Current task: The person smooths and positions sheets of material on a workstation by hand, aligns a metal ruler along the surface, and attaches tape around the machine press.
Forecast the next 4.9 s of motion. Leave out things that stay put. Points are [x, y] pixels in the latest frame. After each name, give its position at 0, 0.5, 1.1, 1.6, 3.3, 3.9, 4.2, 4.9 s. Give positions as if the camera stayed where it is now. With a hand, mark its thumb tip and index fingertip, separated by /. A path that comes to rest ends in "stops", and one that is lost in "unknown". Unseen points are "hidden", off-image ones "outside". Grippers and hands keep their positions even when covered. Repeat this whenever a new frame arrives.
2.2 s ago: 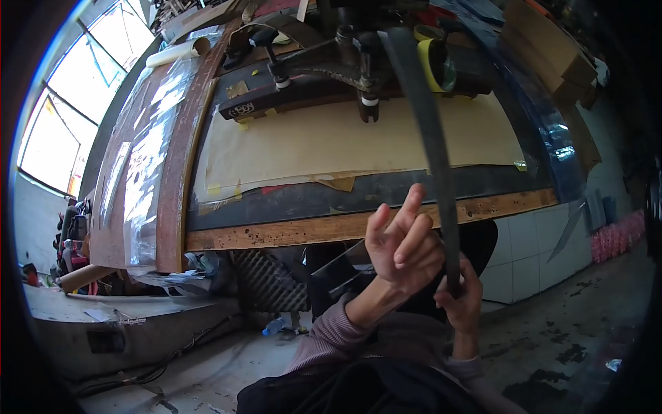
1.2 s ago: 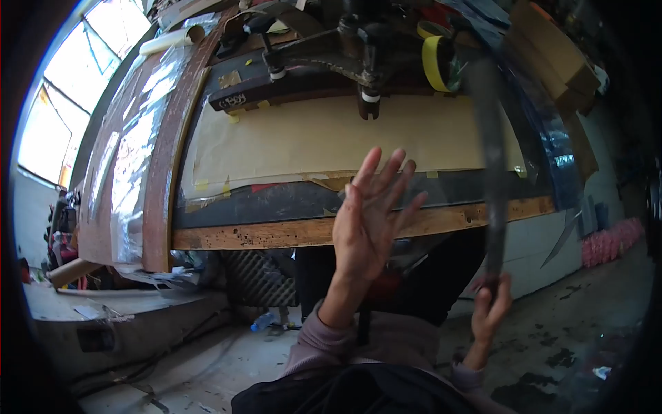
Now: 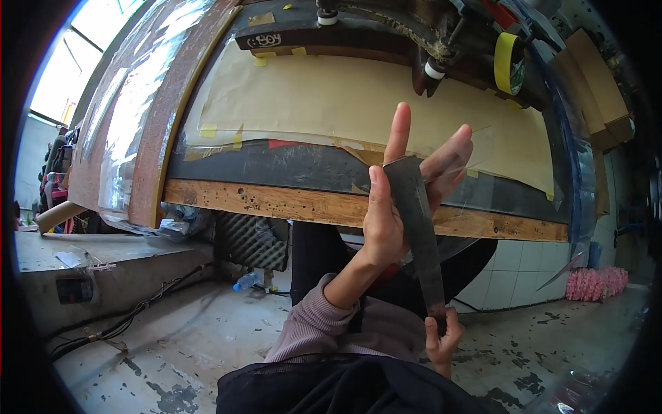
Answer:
long metal ruler: [421, 234] [417, 234] [412, 237] [411, 235] [442, 222] [401, 245] [420, 236] [465, 217]
left hand: [359, 164]/[393, 108] [386, 162]/[396, 107] [385, 162]/[392, 109] [385, 162]/[393, 110] [247, 251]/[263, 239] [232, 206]/[234, 190] [223, 236]/[231, 227] [430, 174]/[434, 119]
right hand: [425, 317]/[432, 317] [426, 315]/[433, 318] [425, 315]/[431, 318] [425, 315]/[431, 317] [434, 303]/[442, 299] [425, 315]/[436, 309] [431, 310]/[441, 304] [459, 306]/[449, 308]

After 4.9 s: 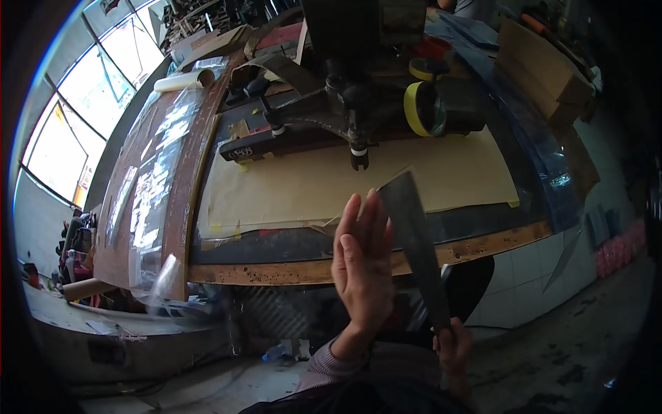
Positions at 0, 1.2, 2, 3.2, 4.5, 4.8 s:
long metal ruler: [421, 254] [385, 278] [271, 338] [137, 211] [137, 211] [141, 218]
clear plastic strip: [336, 219] [376, 212] [192, 306] [192, 382] [125, 199] [126, 200]
left hand: [339, 237]/[348, 195] [324, 252]/[325, 206] [179, 316]/[172, 293] [171, 386]/[175, 378] [133, 190]/[111, 182] [151, 197]/[141, 183]
right hand: [441, 329]/[437, 333] [425, 339]/[428, 341] [389, 354]/[395, 344] [162, 313]/[164, 292] [181, 273]/[168, 237] [194, 282]/[180, 272]

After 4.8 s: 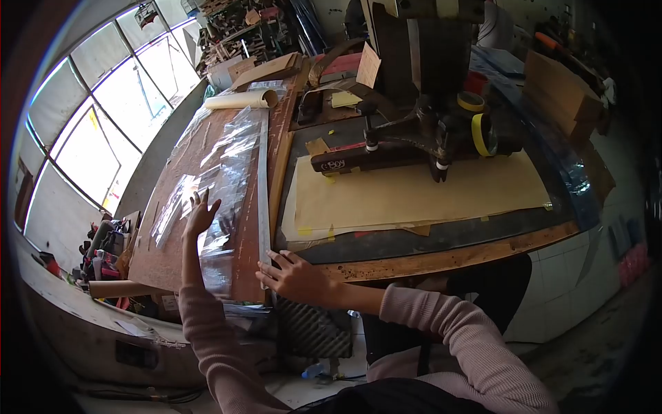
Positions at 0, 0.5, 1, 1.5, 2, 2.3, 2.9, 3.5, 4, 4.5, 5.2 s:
long metal ruler: [263, 202] [415, 255] [451, 272] [513, 240] [508, 245] [504, 242] [505, 236] [508, 232] [508, 232] [509, 234] [509, 238]
left hand: [220, 202]/[206, 188] [358, 285]/[364, 269] [466, 291]/[442, 268] [506, 284]/[510, 257] [436, 309]/[440, 299] [435, 309]/[440, 300] [436, 310]/[440, 301] [440, 311]/[444, 303] stops
right hand: [276, 283]/[262, 272] [530, 349]/[519, 343] [502, 376]/[502, 354] [532, 350]/[540, 323] [511, 341]/[520, 317] [510, 332]/[518, 307] [514, 326]/[520, 302] stops

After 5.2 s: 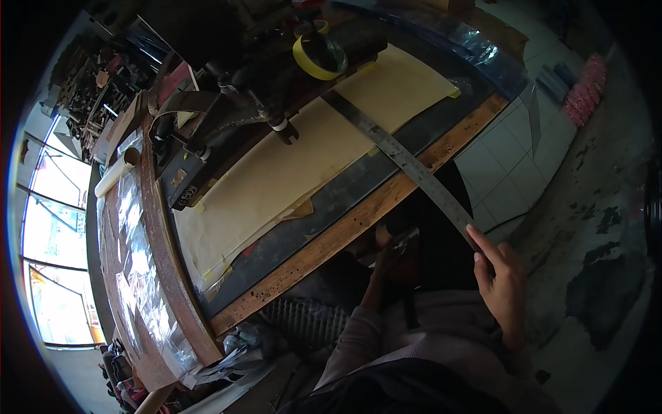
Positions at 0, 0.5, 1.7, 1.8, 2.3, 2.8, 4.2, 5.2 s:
long metal ruler: [410, 166] [410, 164] [405, 161] [407, 160] [409, 160] [406, 154] [405, 155] [398, 179]
right hand: [479, 256]/[473, 227] [478, 255]/[473, 226] [475, 256]/[474, 228] [477, 257]/[477, 229] [475, 252]/[474, 223] [477, 252]/[475, 223] [475, 252]/[473, 222] [464, 271]/[464, 241]

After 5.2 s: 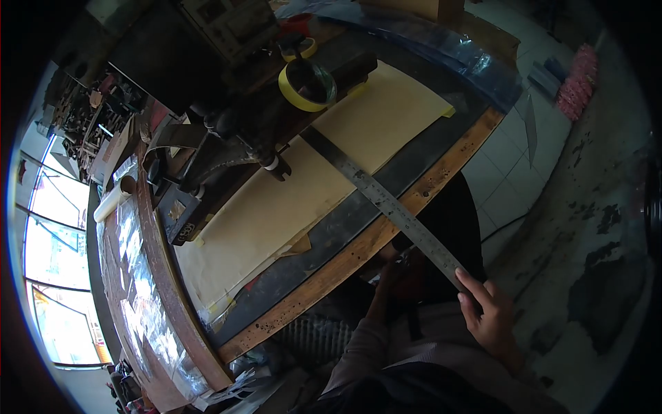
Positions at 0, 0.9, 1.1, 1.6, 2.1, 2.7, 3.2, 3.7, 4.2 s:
long metal ruler: [393, 210] [383, 214] [384, 213] [385, 213] [388, 221] [418, 260] [433, 267] [501, 160] [410, 188]
left hand: [407, 262]/[402, 253] [404, 260]/[401, 253] [403, 263]/[403, 250] [402, 263]/[403, 254] [405, 261]/[402, 249] [401, 265]/[398, 254] [429, 298]/[437, 282] [463, 284]/[450, 251] [408, 319]/[390, 311]
right hand: [461, 296]/[461, 269] [448, 301]/[449, 275] [448, 302]/[447, 275] [448, 302]/[447, 276] [446, 303]/[456, 270] [456, 327]/[469, 319] [460, 321]/[464, 320] [469, 224]/[466, 223] [413, 307]/[407, 302]

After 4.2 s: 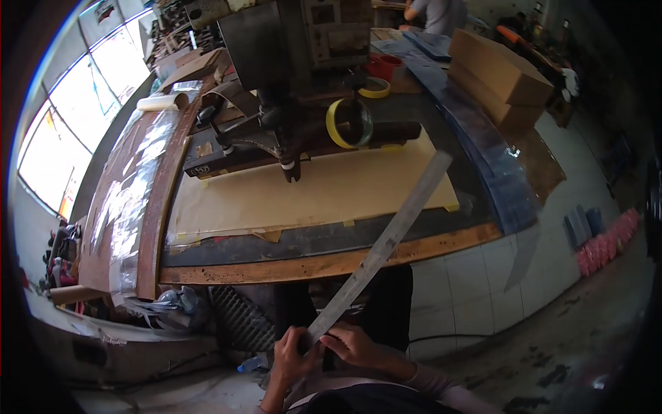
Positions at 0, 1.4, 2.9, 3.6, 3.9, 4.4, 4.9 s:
long metal ruler: [383, 248] [318, 270] [307, 275] [311, 264] [313, 259] [315, 237] [315, 223]
left hand: [316, 346]/[306, 330] [325, 296]/[318, 263] [322, 261]/[309, 230] [324, 260]/[311, 227] stops
right hand: [323, 336]/[322, 330] [441, 196]/[435, 183] stops

